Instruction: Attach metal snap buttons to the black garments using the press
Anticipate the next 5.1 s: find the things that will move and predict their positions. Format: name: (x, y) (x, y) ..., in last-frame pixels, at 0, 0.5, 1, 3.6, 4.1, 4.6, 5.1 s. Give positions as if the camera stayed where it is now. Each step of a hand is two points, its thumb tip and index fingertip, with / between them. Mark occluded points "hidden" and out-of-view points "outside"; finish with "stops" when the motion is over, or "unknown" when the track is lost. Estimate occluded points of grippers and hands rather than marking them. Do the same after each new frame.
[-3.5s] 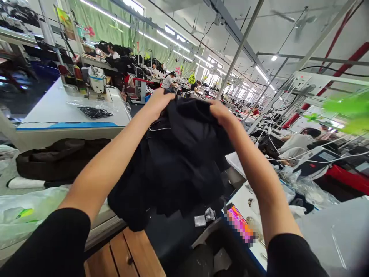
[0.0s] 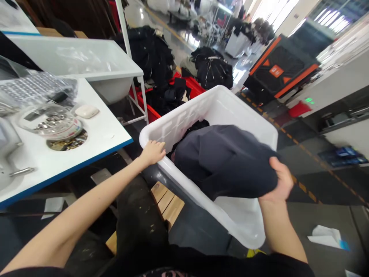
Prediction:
black zippered jacket: (225, 162) hidden outside outside hidden outside outside

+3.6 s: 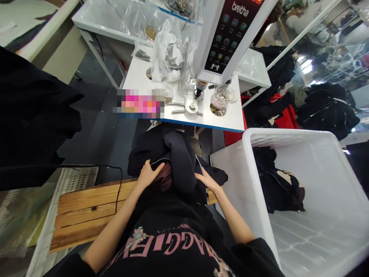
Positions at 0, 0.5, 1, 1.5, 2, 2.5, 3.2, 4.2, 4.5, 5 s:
black zippered jacket: (170, 163) (163, 175) (168, 176) (174, 176) (169, 171) stops
metal snap cap: hidden hidden hidden hidden hidden (200, 112) (200, 104) (195, 98) (196, 97) hidden
right hand: (194, 173)/(193, 165) (166, 194)/(166, 180) (205, 190)/(203, 186) (221, 192)/(219, 191) (204, 118)/(203, 110) (203, 116)/(200, 112) (202, 104)/(201, 102) (198, 96)/(201, 96) (198, 97)/(201, 94) (221, 89)/(219, 88)

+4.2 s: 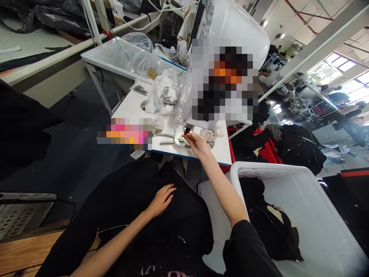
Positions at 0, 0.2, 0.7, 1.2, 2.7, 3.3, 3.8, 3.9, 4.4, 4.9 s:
metal snap socket: hidden hidden hidden hidden (189, 174) (186, 154) (183, 138) stops
left hand: (171, 195)/(176, 189) (172, 195)/(176, 189) (171, 195)/(176, 189) (171, 194)/(176, 188) (187, 178)/(189, 171) (183, 169)/(180, 157) (167, 185)/(170, 180) stops
right hand: (187, 133)/(190, 133) (187, 133)/(190, 131) (209, 127)/(207, 125) (211, 133)/(208, 132) (193, 178)/(194, 175) (189, 153)/(188, 154) (183, 136)/(183, 139) stops

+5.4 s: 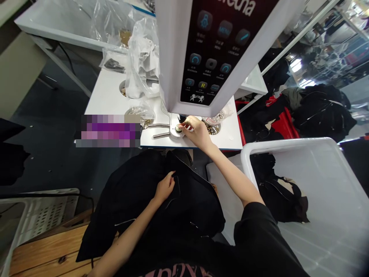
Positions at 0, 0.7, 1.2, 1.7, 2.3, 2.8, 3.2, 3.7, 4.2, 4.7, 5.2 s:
black zippered jacket: (159, 200) (159, 200) (160, 201) (159, 199) (163, 221) (160, 230) (173, 223) (173, 213) (169, 212) (166, 216) (168, 213)
left hand: (172, 179)/(175, 171) (167, 205)/(167, 189) (175, 220)/(171, 203) (176, 213)/(170, 208) unknown
right hand: (180, 125)/(181, 128) (181, 172)/(177, 168) (182, 194)/(170, 190) (181, 191)/(171, 195) (156, 220)/(147, 233) outside (245, 260)/outside (219, 232)/(212, 198) (197, 200)/(193, 196) (194, 193)/(190, 193) (195, 191)/(190, 187)

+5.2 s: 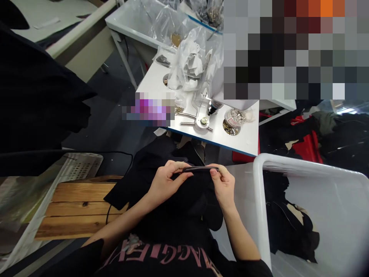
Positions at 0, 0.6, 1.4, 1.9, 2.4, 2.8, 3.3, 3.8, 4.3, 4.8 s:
small white marking chalk: hidden hidden (248, 145) (205, 167) (197, 170) (197, 171) (197, 170) (196, 169) (241, 146) hidden
left hand: (190, 173)/(190, 167) (189, 174)/(189, 170) (178, 175)/(174, 173) (174, 173)/(172, 171) (174, 175)/(173, 171) (174, 175)/(174, 172) (174, 175)/(173, 172) (174, 174)/(173, 171) (174, 173)/(174, 167) (187, 181)/(191, 179)
right hand: (211, 170)/(206, 168) (211, 170)/(205, 173) (248, 144)/(249, 142) (207, 171)/(206, 166) (202, 174)/(197, 170) (203, 177)/(197, 173) (203, 176)/(198, 171) (202, 175)/(198, 171) (242, 148)/(242, 146) (228, 155)/(223, 146)

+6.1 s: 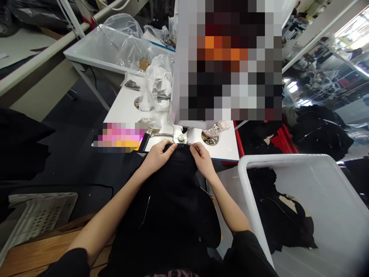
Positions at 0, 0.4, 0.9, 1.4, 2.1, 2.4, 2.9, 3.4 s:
black zippered jacket: (173, 196) (175, 188) (175, 184) (175, 187) (175, 196) (174, 200) (175, 204) (171, 201)
left hand: (177, 145)/(176, 147) (178, 137)/(176, 141) (176, 134)/(169, 140) (177, 135)/(177, 139) (181, 140)/(181, 134) stops
right hand: (191, 148)/(190, 150) (187, 139)/(187, 143) (188, 134)/(188, 139) (186, 136)/(185, 139) (183, 140)/(182, 134) (183, 140)/(182, 134) (183, 140)/(182, 135) (183, 141)/(185, 136)

